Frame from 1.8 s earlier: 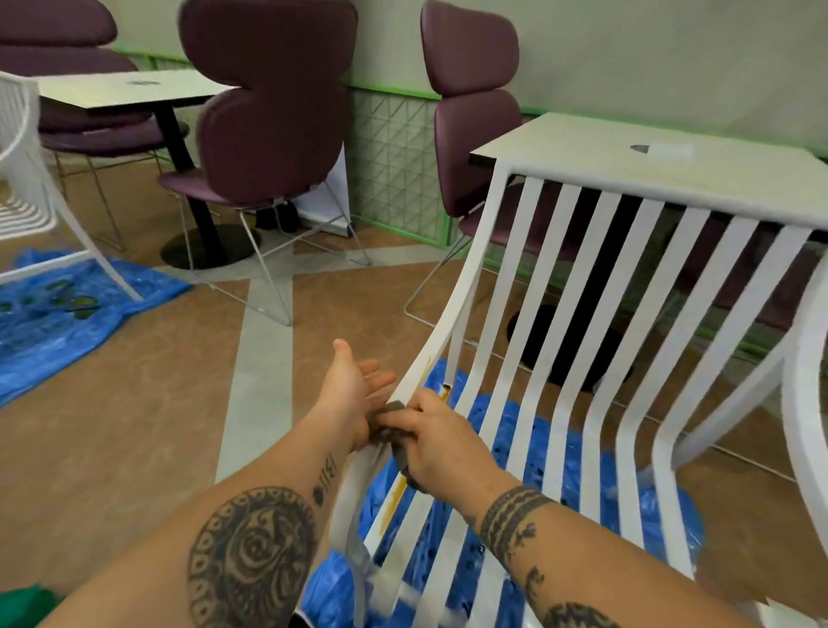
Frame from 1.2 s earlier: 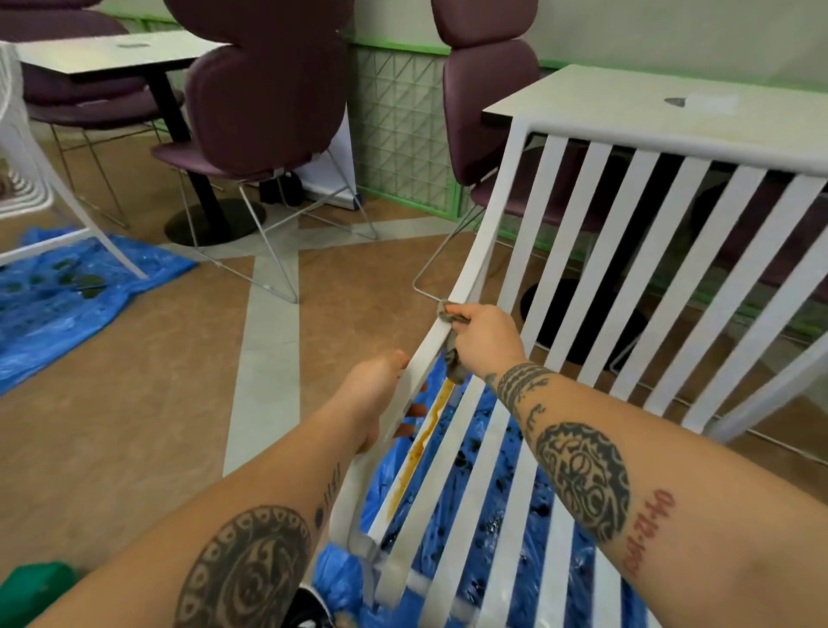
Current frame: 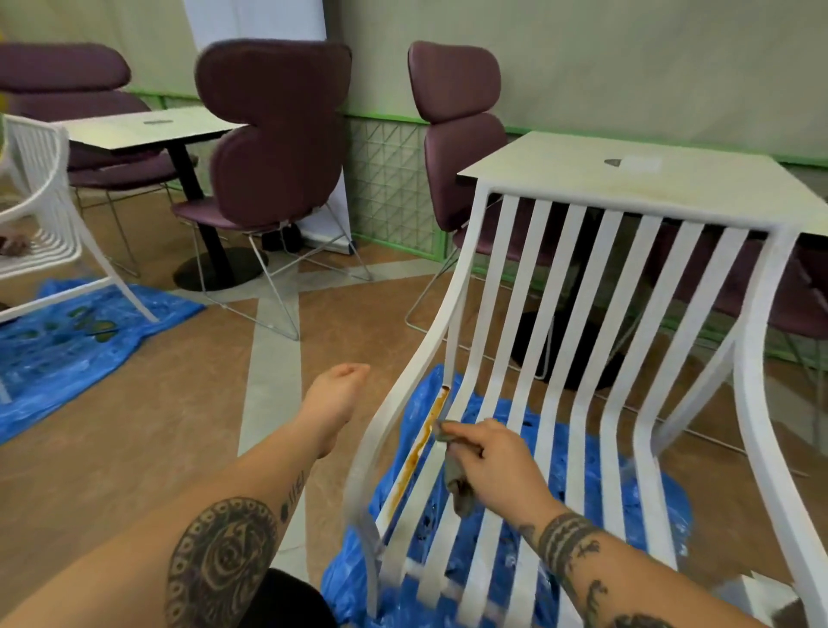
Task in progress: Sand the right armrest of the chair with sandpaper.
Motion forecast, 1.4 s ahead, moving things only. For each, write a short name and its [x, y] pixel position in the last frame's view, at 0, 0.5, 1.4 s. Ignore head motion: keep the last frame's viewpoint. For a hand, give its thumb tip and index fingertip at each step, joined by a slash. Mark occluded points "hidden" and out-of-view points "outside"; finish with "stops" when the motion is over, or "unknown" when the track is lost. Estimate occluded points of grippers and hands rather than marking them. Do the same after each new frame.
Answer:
grey-brown crumpled sandpaper sheet: [454, 473] [477, 416] [544, 362]
left hand: [366, 363]/[369, 368] [486, 362]/[483, 374] [551, 325]/[528, 314]
right hand: [456, 438]/[441, 419] [511, 362]/[492, 373] [594, 354]/[563, 350]

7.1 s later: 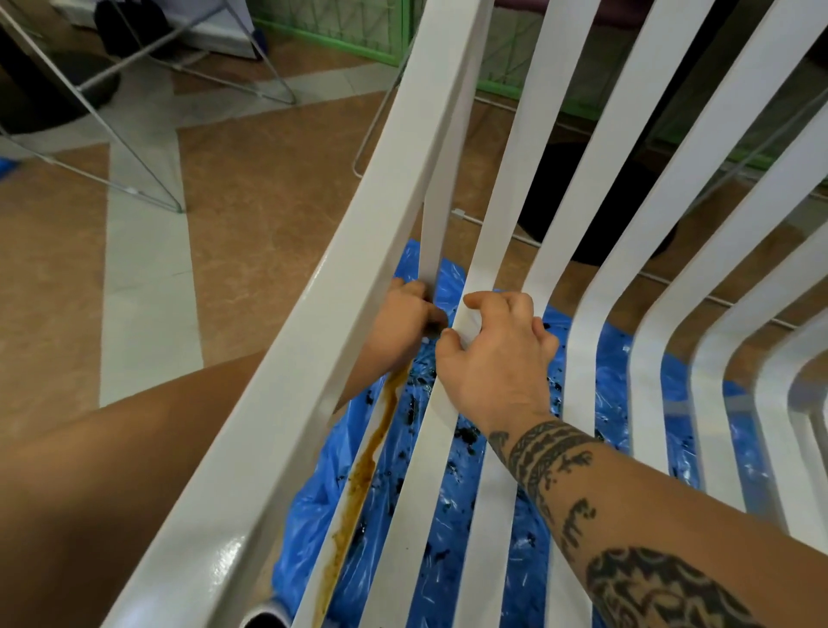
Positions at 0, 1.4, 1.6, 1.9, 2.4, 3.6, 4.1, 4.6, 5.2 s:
grey-brown crumpled sandpaper sheet: hidden [393, 394] [381, 420] [373, 420] [372, 471] [358, 511] outside outside outside
left hand: [428, 321]/[437, 313] [378, 392]/[389, 393] [365, 407]/[383, 404] [368, 423]/[385, 406] [345, 472]/[378, 468] [333, 515]/[365, 508] [281, 624]/[324, 610] outside outside
right hand: [449, 327]/[467, 296] [453, 323]/[467, 299] [451, 324]/[465, 300] [439, 331]/[471, 290] [391, 449]/[459, 373] [451, 438]/[462, 379] [451, 438]/[463, 381] [472, 483]/[471, 403] [610, 426]/[565, 353]

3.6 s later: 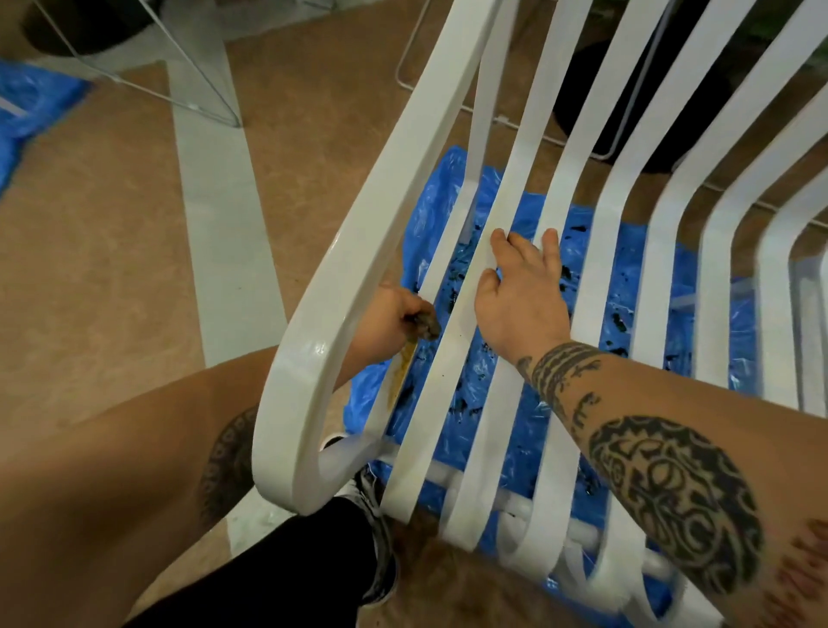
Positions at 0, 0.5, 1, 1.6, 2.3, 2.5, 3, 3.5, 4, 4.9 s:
grey-brown crumpled sandpaper sheet: [422, 325] [391, 397] [353, 405] outside [505, 234] [449, 329] [455, 455] hidden hidden hidden
left hand: [404, 326]/[426, 325] [370, 391]/[398, 389] [335, 409]/[338, 408] outside outside [434, 104]/[448, 75] [501, 80]/[531, 49] unknown
right hand: [495, 266]/[504, 228] [495, 267]/[505, 231] [510, 296]/[511, 245] [608, 168]/[585, 134] [498, 246]/[512, 201] [456, 340]/[466, 310] [469, 473]/[472, 463] unknown

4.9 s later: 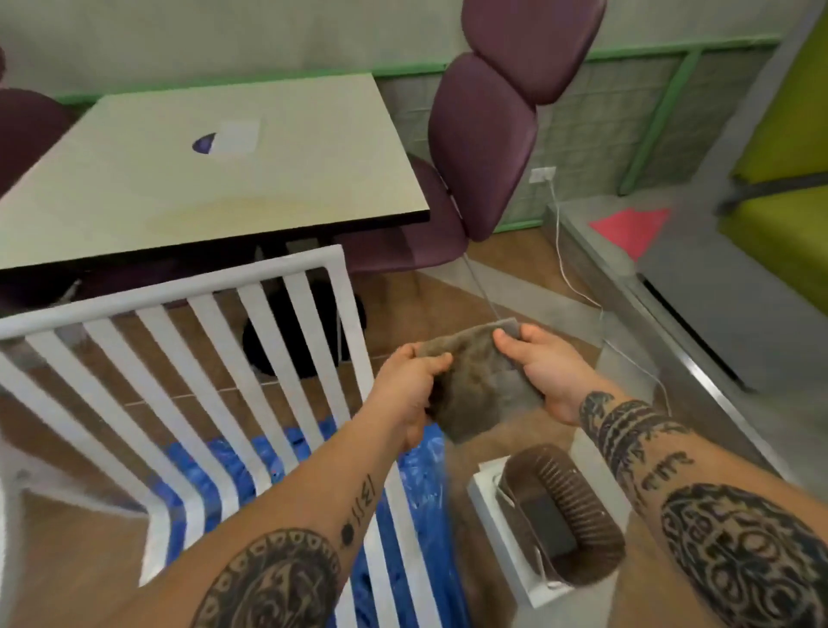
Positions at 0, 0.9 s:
grey-brown crumpled sandpaper sheet: [476, 379] [529, 511]
left hand: [450, 363]/[450, 354] [500, 504]/[481, 502]
right hand: [493, 336]/[485, 341] [539, 485]/[542, 476]

